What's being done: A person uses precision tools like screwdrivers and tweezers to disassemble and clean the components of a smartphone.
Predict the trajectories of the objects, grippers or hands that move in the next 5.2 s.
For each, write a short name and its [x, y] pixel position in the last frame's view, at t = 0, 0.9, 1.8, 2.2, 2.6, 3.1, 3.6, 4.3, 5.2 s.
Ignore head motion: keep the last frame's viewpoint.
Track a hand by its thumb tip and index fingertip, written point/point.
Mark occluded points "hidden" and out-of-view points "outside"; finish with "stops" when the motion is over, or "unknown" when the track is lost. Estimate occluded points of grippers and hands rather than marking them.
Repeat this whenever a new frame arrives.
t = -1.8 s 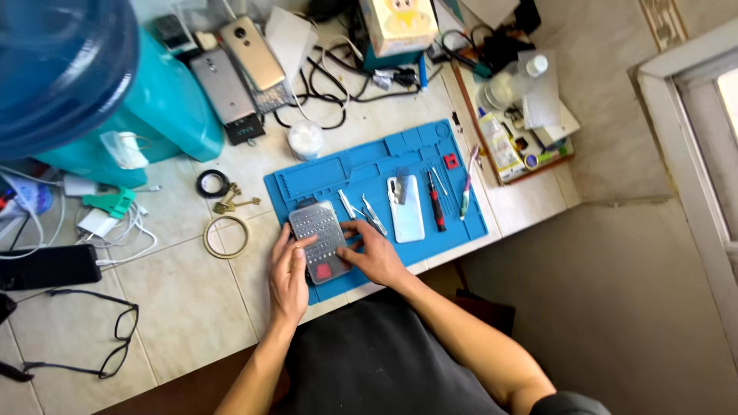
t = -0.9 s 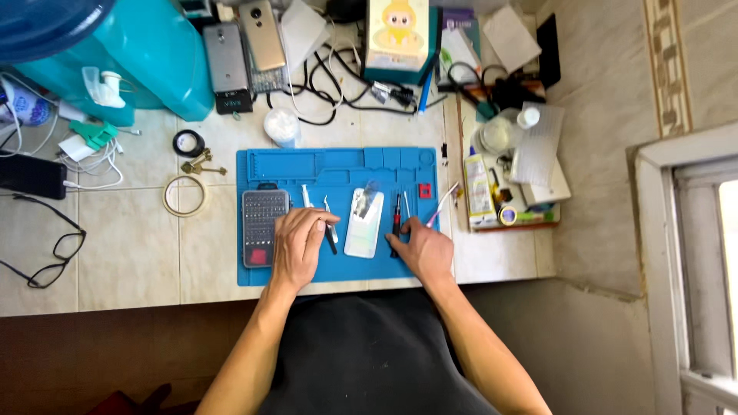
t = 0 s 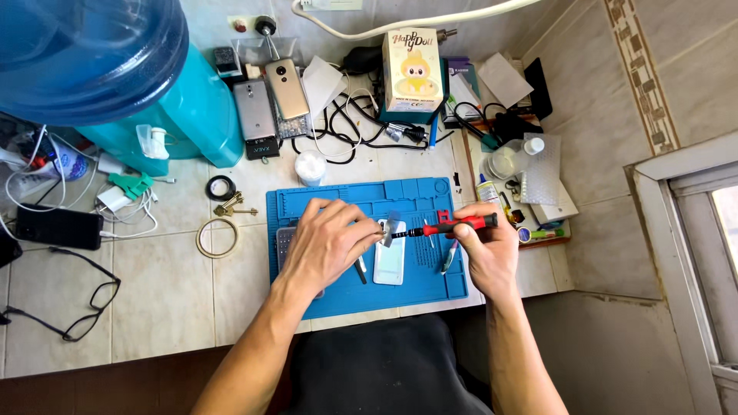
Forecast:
red and black screwdriver: [447, 227] [460, 213] [453, 223] [420, 256] [429, 240] [418, 236] stops
left hand: [378, 232]/[370, 237] [403, 228]/[397, 232] [404, 228]/[400, 231] [404, 231]/[405, 212] [382, 259]/[385, 250] [384, 277]/[384, 269] [385, 282]/[385, 271] [404, 276]/[404, 265] [432, 318]/[432, 306]
right hand: [455, 222]/[459, 211] [466, 208]/[469, 199] [470, 220]/[462, 214] [428, 269]/[429, 264] [424, 258]/[437, 258] [422, 256]/[430, 242] [393, 234]/[405, 213] [415, 261]/[416, 255] [442, 283]/[438, 275]

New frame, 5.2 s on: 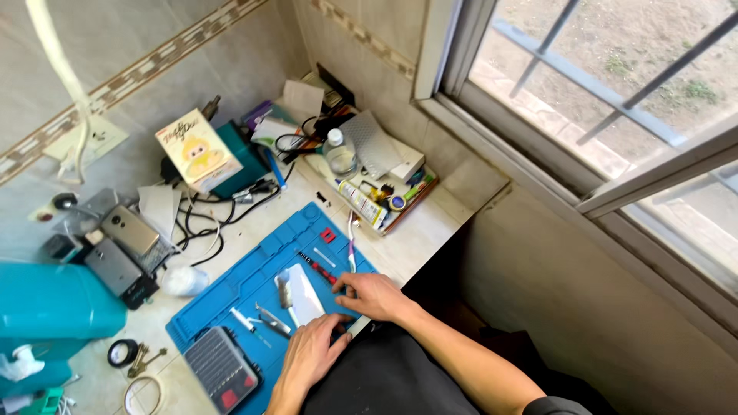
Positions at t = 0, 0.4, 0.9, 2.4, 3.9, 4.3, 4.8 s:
clear plastic bottle: [340, 156] [340, 156] [340, 156] [340, 156] [358, 271] [333, 313] [272, 353]
white bottle cap: [334, 136] [334, 136] [334, 136] [334, 136] [349, 258] [317, 315] [248, 362]
left hand: [349, 335]/[349, 323] [407, 302]/[406, 292] [416, 294]/[411, 286] [361, 170]/[330, 148] [363, 260]/[343, 251] [331, 318]/[312, 307] [253, 371]/[239, 361]
right hand: [337, 299]/[336, 293] [388, 266]/[384, 263] [401, 266]/[397, 263] [401, 258]/[397, 260] [369, 287]/[377, 247] [326, 333]/[312, 288] [269, 388]/[245, 338]

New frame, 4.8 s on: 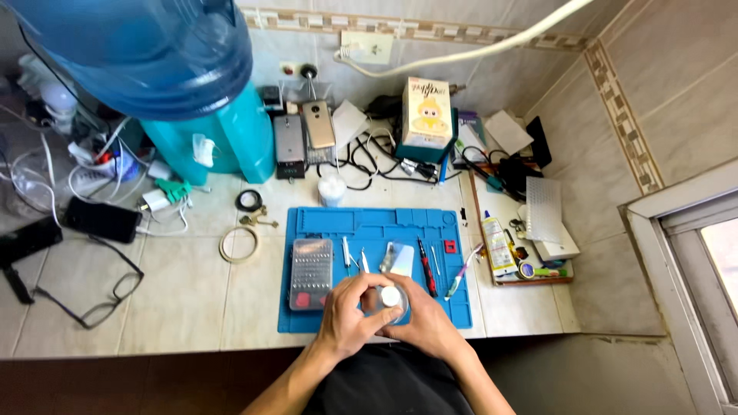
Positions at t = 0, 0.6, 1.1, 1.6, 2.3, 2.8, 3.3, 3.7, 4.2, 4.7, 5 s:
clear plastic bottle: [386, 302] [385, 291] [414, 278] [412, 271] [348, 296] [346, 301] [339, 296] [341, 295] [343, 275] stops
white bottle cap: [390, 296] [384, 264] [435, 262] [431, 254] [350, 283] [347, 294] [339, 287] [342, 286] [343, 261] [340, 268] [337, 263]
small white syringe with needle: [346, 252] [346, 252] [346, 252] [346, 252] [346, 252] [346, 252] [346, 252] [350, 246] [382, 214] [356, 264] [366, 275]
left hand: [402, 307]/[390, 290] [385, 274]/[381, 254] [356, 271]/[350, 255] [326, 297]/[316, 258] [329, 276]/[318, 252] [357, 305]/[354, 277] [349, 293]/[348, 271] [352, 291]/[351, 269] [354, 266]/[350, 246] stops
right hand: [382, 328]/[382, 275] [368, 321]/[385, 282] [404, 307]/[410, 265] [390, 289]/[415, 258] [335, 312]/[346, 267] [366, 303]/[353, 276] [358, 261]/[363, 257] [343, 250]/[358, 248] [380, 218]/[375, 213] [356, 276]/[356, 259] [374, 276]/[366, 271]

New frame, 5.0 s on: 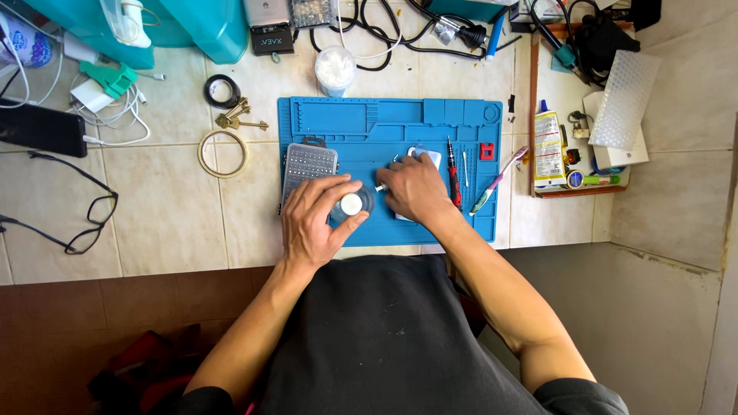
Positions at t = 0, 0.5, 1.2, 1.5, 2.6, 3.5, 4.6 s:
clear plastic bottle: [353, 204] [362, 191] [361, 195] [364, 194] [364, 198] [375, 198] [368, 205]
white bottle cap: [351, 204] [358, 183] [365, 186] [367, 185] [364, 188] [372, 195] hidden
left hand: [368, 212]/[360, 184] [372, 190]/[364, 166] [367, 195]/[368, 171] [370, 190]/[368, 170] [390, 197]/[369, 169] [386, 209]/[378, 176] [386, 207]/[378, 181]
right hand: [391, 190]/[382, 183] [363, 193]/[372, 177] [365, 196]/[379, 183] [357, 180]/[385, 183] [349, 182]/[375, 178] [365, 207]/[392, 188] [384, 204]/[376, 194]

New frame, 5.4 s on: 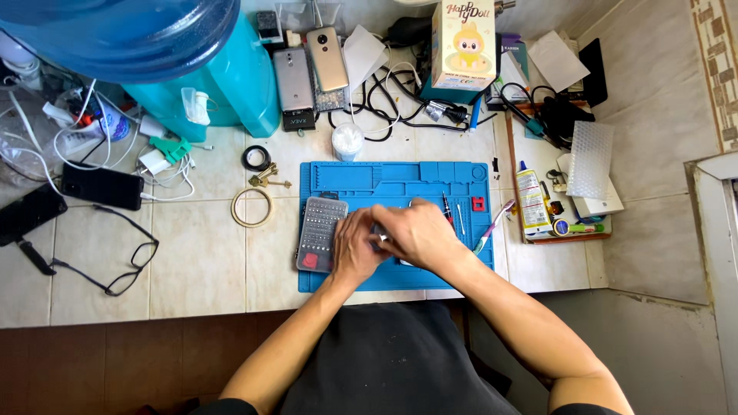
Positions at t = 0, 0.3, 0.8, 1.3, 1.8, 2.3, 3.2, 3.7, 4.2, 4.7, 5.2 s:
clear plastic bottle: [378, 239] [377, 240] [376, 241] [380, 235] [369, 221] [366, 218] [372, 231] [369, 226] stops
white bottle cap: hidden hidden hidden [401, 228] [390, 262] [377, 261] stops
small white syringe with needle: hidden hidden hidden hidden hidden [402, 245] [429, 198] [405, 195] [385, 206] [379, 215] [371, 227]
left hand: [393, 243]/[379, 223] [391, 250]/[382, 222] [393, 251]/[383, 225] [400, 249]/[391, 218] [382, 242]/[375, 194] [381, 240]/[373, 195] [383, 251]/[380, 207] [388, 221]/[388, 206] [380, 221]/[385, 221] [368, 216]/[377, 205] [360, 222]/[366, 213]
right hand: [378, 242]/[380, 224] [386, 241]/[379, 237] [384, 246]/[380, 237] [397, 238]/[400, 224] [393, 271]/[393, 254] [389, 247]/[391, 240] [458, 157]/[436, 182] [387, 189]/[382, 195] [390, 199]/[384, 197] [378, 217]/[386, 213] [370, 230]/[380, 227]

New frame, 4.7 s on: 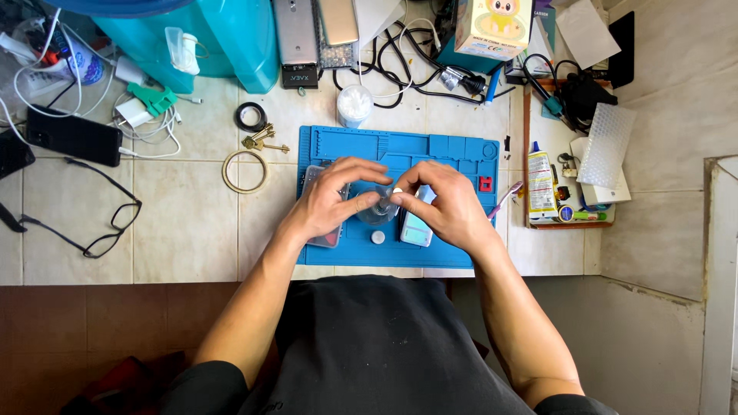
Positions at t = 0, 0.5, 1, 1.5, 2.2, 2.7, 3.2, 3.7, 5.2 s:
small white syringe with needle: [393, 195] [381, 205] [381, 208] [383, 207] hidden hidden hidden hidden [449, 186]
left hand: [380, 195]/[390, 183] [370, 200]/[376, 190] [387, 221]/[387, 199] [385, 214]/[382, 205] [383, 211]/[376, 203] [383, 213]/[377, 203] [382, 214]/[378, 202] [383, 215]/[379, 204] [379, 201]/[383, 189]
right hand: [391, 197]/[400, 194] [379, 209]/[391, 206] [379, 212]/[389, 209] [379, 209]/[393, 210] [380, 206]/[396, 209] [381, 207]/[394, 209] [380, 208]/[396, 209] [381, 207]/[397, 210] [477, 176]/[477, 170]

